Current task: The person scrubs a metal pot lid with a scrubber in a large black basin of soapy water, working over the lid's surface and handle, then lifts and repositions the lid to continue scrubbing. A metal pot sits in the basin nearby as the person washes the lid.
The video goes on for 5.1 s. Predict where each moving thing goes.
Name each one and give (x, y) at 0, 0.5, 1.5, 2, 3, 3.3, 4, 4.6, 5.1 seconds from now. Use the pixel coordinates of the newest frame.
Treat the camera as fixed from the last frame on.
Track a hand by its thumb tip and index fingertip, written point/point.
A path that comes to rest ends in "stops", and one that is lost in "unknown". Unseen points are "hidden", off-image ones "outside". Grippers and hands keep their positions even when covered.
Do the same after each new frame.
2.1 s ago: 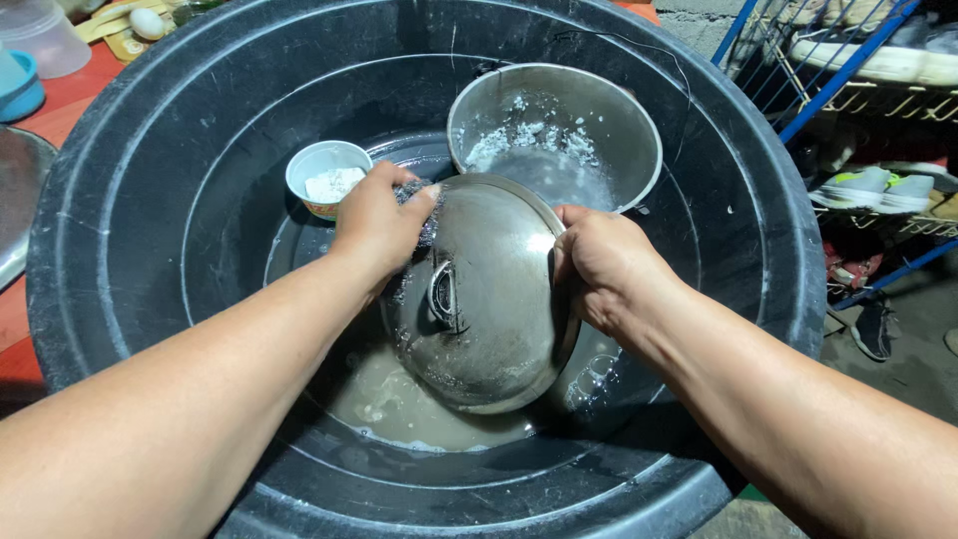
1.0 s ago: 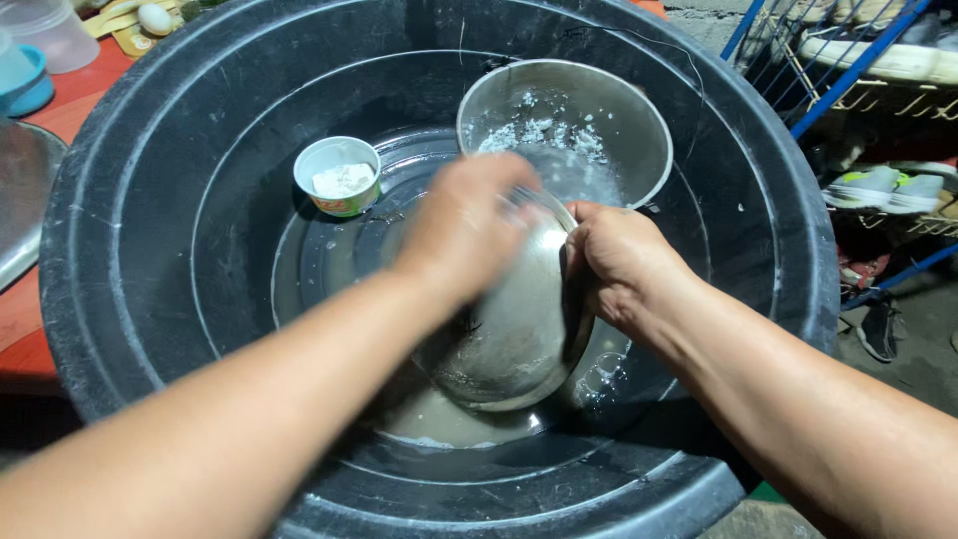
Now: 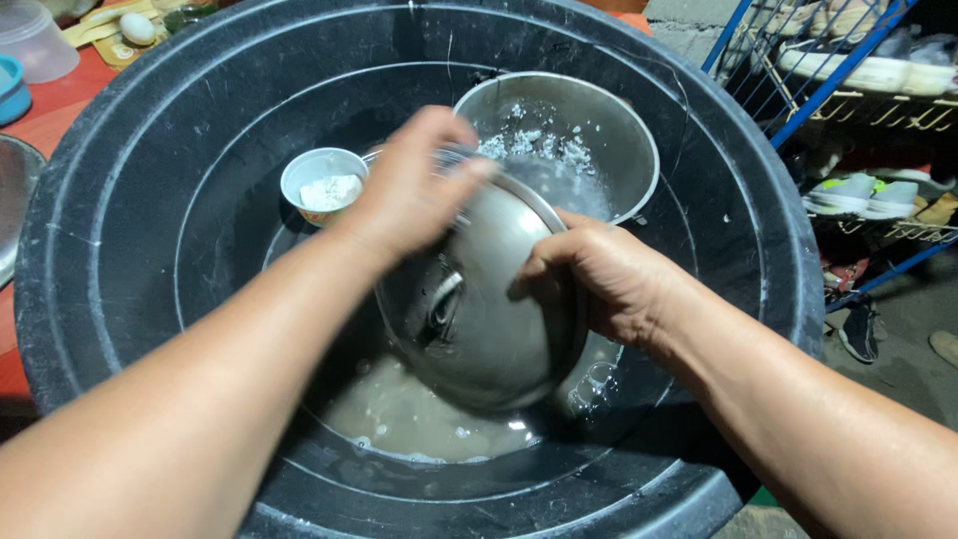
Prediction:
metal pot lid: (479, 284) (493, 295) (512, 307) (508, 324) (148, 233) (173, 250) (293, 295) (311, 329) (321, 311)
steel wool scrubber: (457, 165) (485, 171) (537, 199) (511, 200) (391, 262) (359, 279) (418, 276) (312, 217) (330, 149)
left hand: (497, 173)/(474, 145) (519, 175)/(496, 151) (525, 221)/(514, 188) (514, 219)/(499, 197) outside/(11, 125) outside/(56, 158) (237, 224)/(248, 219) (225, 210)/(249, 226) (218, 192)/(223, 205)
right hand: (546, 274)/(514, 233) (542, 281)/(513, 222) (562, 175)/(532, 208) (563, 185)/(533, 214) (341, 363)/(293, 299) (390, 317)/(387, 300) (446, 292)/(432, 261) (320, 234)/(332, 214) (327, 158)/(328, 144)

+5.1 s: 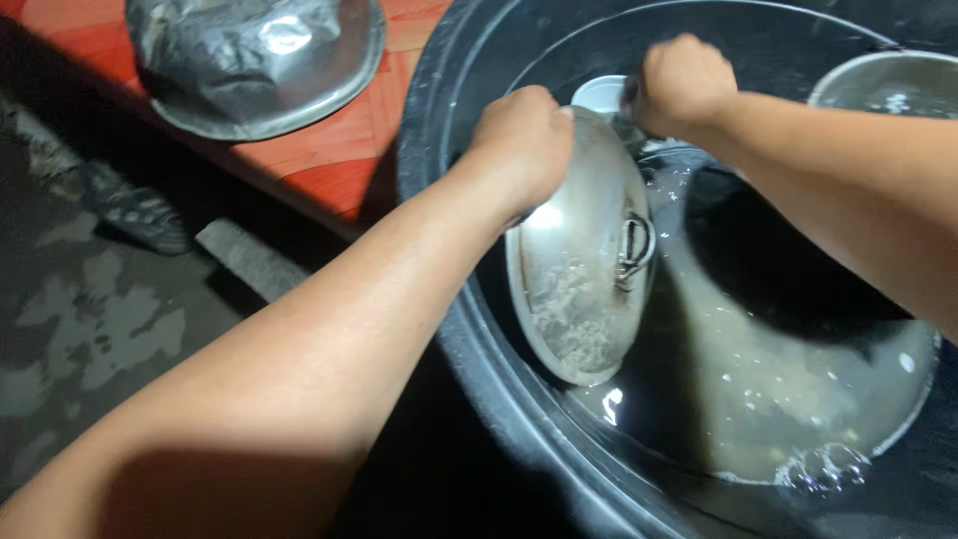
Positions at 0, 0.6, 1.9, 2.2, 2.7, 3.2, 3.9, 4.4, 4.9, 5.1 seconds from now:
metal pot lid: (584, 247) (569, 246) (603, 281) (594, 281) (603, 280) (607, 277) (607, 275) (606, 274) (602, 273) (611, 280)
steel wool scrubber: (635, 102) (651, 141) (668, 179) (640, 178) (698, 176) (708, 199) (705, 197) (701, 192) (669, 166) (721, 174)
left hand: (568, 106)/(554, 120) (572, 95)/(571, 131) (618, 133)/(629, 172) (616, 129)/(622, 173) (622, 111)/(625, 167) (622, 114)/(622, 166) (621, 118)/(626, 161) (627, 116)/(630, 165) (638, 109)/(629, 166) (646, 109)/(621, 168)
right hand: (629, 110)/(634, 97) (638, 154)/(634, 140) (656, 195)/(674, 170) (640, 200)/(652, 176) (670, 182)/(680, 168) (684, 199)/(702, 183) (678, 198)/(692, 187) (678, 197)/(698, 183) (666, 184)/(685, 168) (691, 173)/(707, 163)

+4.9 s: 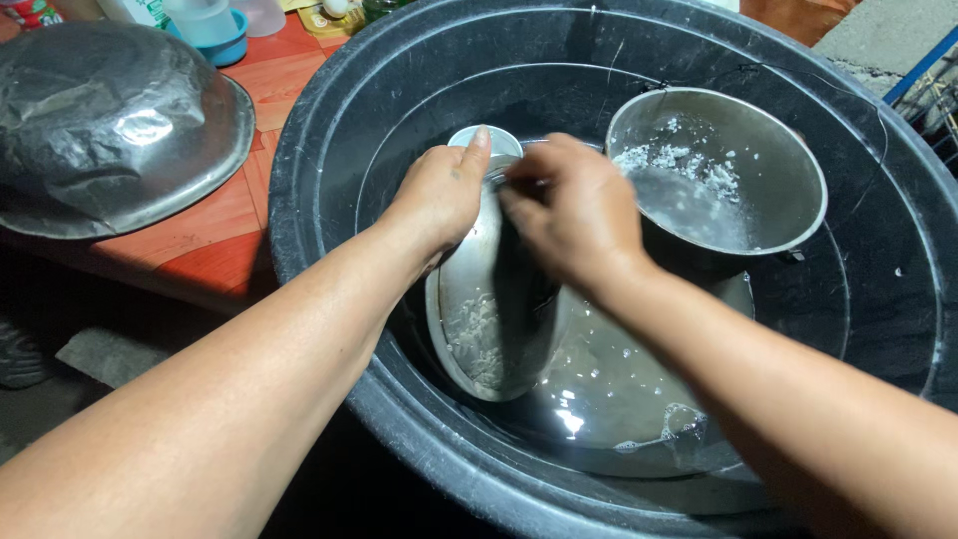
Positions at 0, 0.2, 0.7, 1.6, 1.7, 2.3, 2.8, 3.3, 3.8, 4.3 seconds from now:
metal pot lid: (494, 281) (503, 285) (500, 281) (478, 278) (485, 277) (504, 293) (536, 283) (529, 292) (502, 290) (503, 291)
steel wool scrubber: (512, 180) (557, 179) (528, 164) (650, 322) stops
small tub of dishwashing paste: (486, 145) (486, 145) (486, 145) (482, 151) (489, 146) (605, 131) outside outside outside (957, 465)
left hand: (485, 137)/(494, 185) (491, 136)/(488, 187) (491, 122)/(483, 185) (456, 157)/(445, 174) (454, 154)/(441, 172) (509, 169)/(496, 190) (570, 161)/(561, 194) (541, 170)/(532, 189) (494, 170)/(484, 183) (498, 175)/(491, 194)
right hand: (521, 194)/(533, 179) (541, 182)/(553, 172) (532, 175)/(539, 160) (526, 190)/(518, 169) (521, 194)/(515, 173) (623, 172)/(647, 156) outside (947, 460)/outside outside (952, 470)/(956, 476)

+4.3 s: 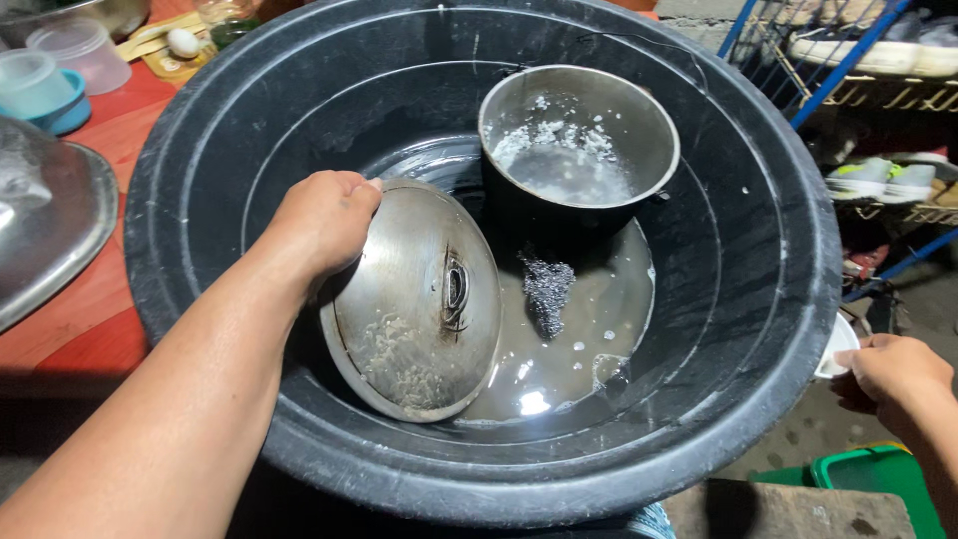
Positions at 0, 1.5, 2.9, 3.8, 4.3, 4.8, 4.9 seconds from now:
metal pot lid: (413, 299) (385, 287) (457, 308) (445, 315) (458, 315) (448, 315) (442, 317)
steel wool scrubber: (546, 292) (546, 292) (475, 210) (411, 221) (459, 206) (441, 210) (414, 214)
small tub of dishwashing paste: (835, 347) (783, 379) stops
left hand: (378, 188)/(379, 208) (333, 172)/(335, 188) (425, 179)/(431, 212) (404, 139)/(418, 208) (401, 144)/(420, 219) stops
right hand: (834, 352)/(839, 357) (594, 290)/(578, 249) (473, 199)/(488, 185) (441, 235)/(448, 207) (475, 202)/(471, 178) (471, 213)/(476, 190) (454, 217)/(460, 192)

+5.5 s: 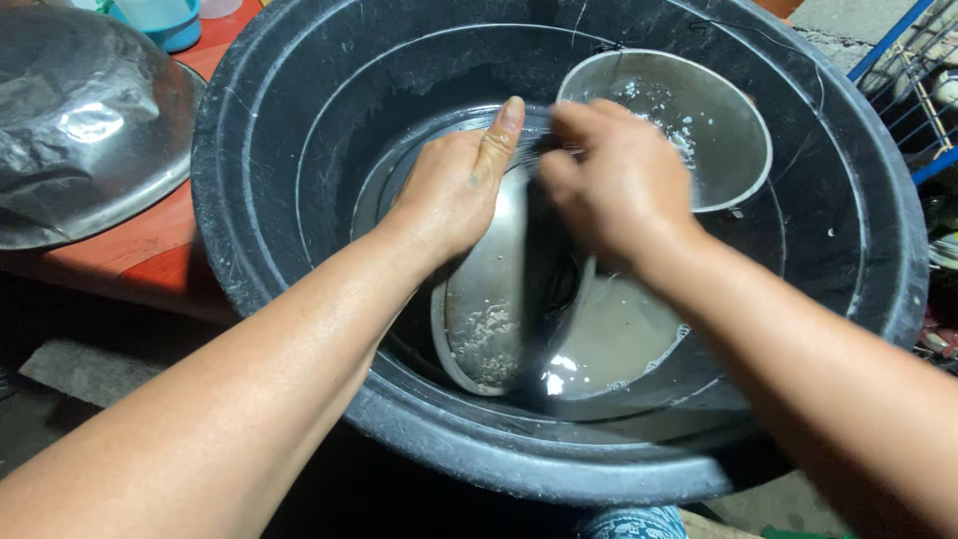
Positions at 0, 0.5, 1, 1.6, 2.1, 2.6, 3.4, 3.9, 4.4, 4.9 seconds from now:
metal pot lid: (509, 277) (512, 266) (515, 271) (512, 275) (496, 257) (449, 258) (467, 275) (463, 249) (503, 255) (528, 275)
steel wool scrubber: (539, 150) (554, 150) (588, 166) (543, 168) (581, 156) (467, 155) (505, 188) (503, 158) (567, 127) (482, 151)
left hand: (516, 104)/(495, 185) (521, 104)/(491, 187) (521, 104)/(497, 187) (520, 111)/(499, 191) (514, 136)/(503, 145) (439, 126)/(447, 152) (426, 152)/(423, 168) (427, 137)/(434, 145) (575, 221)/(527, 104) (500, 166)/(494, 112)
right hand: (559, 159)/(561, 136) (574, 155)/(572, 128) (585, 158)/(580, 141) (568, 175)/(567, 147) (596, 166)/(602, 150) (483, 168)/(489, 142) (499, 192)/(497, 173) (511, 146)/(520, 139) (537, 114)/(557, 131) (575, 149)/(560, 176)

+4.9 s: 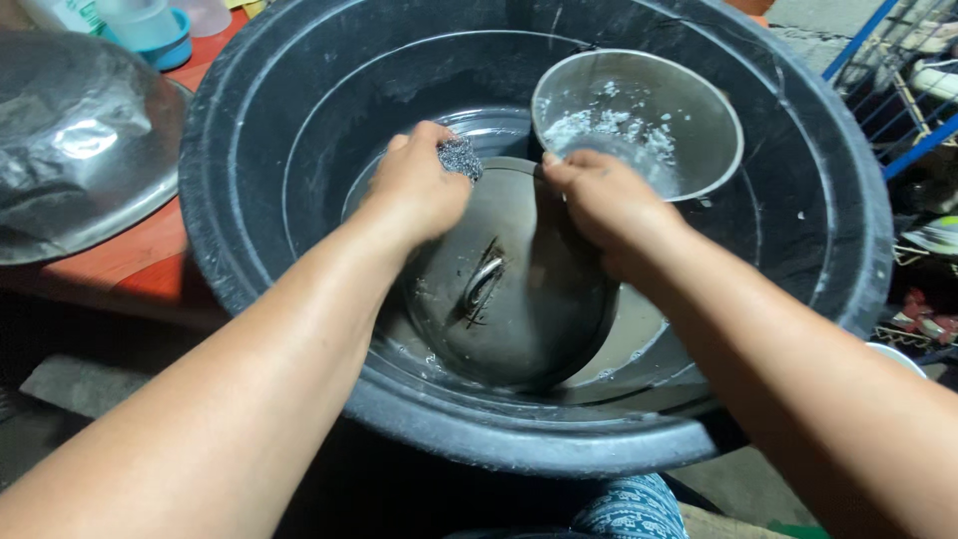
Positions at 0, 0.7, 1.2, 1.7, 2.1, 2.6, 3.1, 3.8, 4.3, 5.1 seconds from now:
metal pot lid: (509, 277) (521, 277) (529, 280) (514, 266) (531, 267) (540, 267) (538, 269) (532, 269) (536, 268) (541, 277)
steel wool scrubber: (458, 159) (486, 202) (474, 208) (482, 189) (511, 192) (509, 181) (526, 189) (513, 181) (478, 198) (578, 187)
left hand: (477, 173)/(470, 121) (511, 174)/(503, 166) (485, 176)/(462, 169) (500, 155)/(478, 143) (531, 159)/(520, 146) (550, 152)/(535, 143) (547, 163)/(538, 151) (553, 157)/(544, 149) (497, 161)/(493, 159) (581, 194)/(571, 177)
right hand: (548, 154)/(537, 180) (574, 128)/(574, 200) (578, 137)/(569, 210) (562, 247)/(555, 223) (561, 238)/(556, 209) (571, 233)/(561, 204) (569, 235)/(561, 205) (566, 239)/(557, 212) (572, 247)/(555, 212) (567, 241)/(545, 195)

